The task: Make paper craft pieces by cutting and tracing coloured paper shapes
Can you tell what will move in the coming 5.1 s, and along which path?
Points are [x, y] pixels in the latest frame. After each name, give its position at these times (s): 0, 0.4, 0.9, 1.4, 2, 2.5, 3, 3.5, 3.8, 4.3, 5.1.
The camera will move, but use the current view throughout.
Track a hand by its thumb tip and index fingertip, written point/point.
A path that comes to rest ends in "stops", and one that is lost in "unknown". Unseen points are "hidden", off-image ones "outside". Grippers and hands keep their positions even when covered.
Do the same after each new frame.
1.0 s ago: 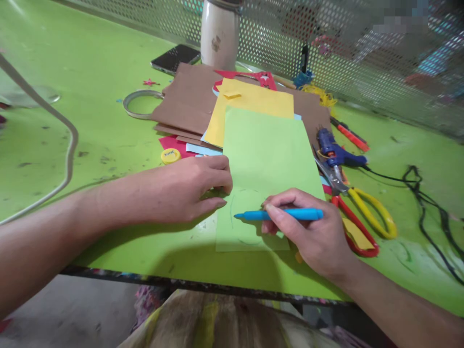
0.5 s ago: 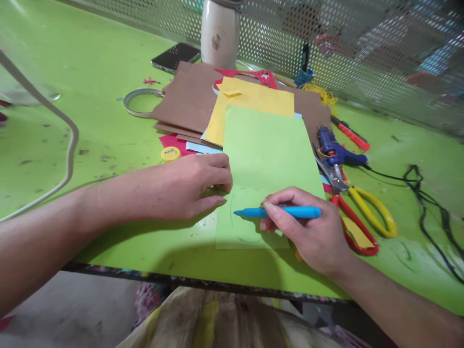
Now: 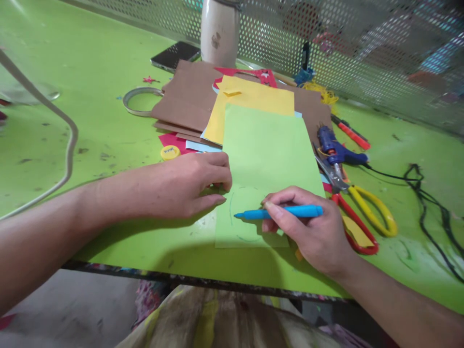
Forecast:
blue felt-tip pen: [279, 213] [278, 215] [280, 217] [279, 217] [283, 218] [282, 219] [286, 220] [285, 220] [285, 222] [289, 220] [288, 211]
right hand: [266, 209]/[267, 216] [265, 211]/[266, 216] [267, 211]/[269, 219] [265, 213]/[269, 221] [270, 212]/[273, 222] [267, 214]/[272, 223] [272, 215]/[275, 224] [270, 216]/[275, 225] [269, 217]/[274, 225] [274, 214]/[278, 223] [277, 205]/[279, 211]

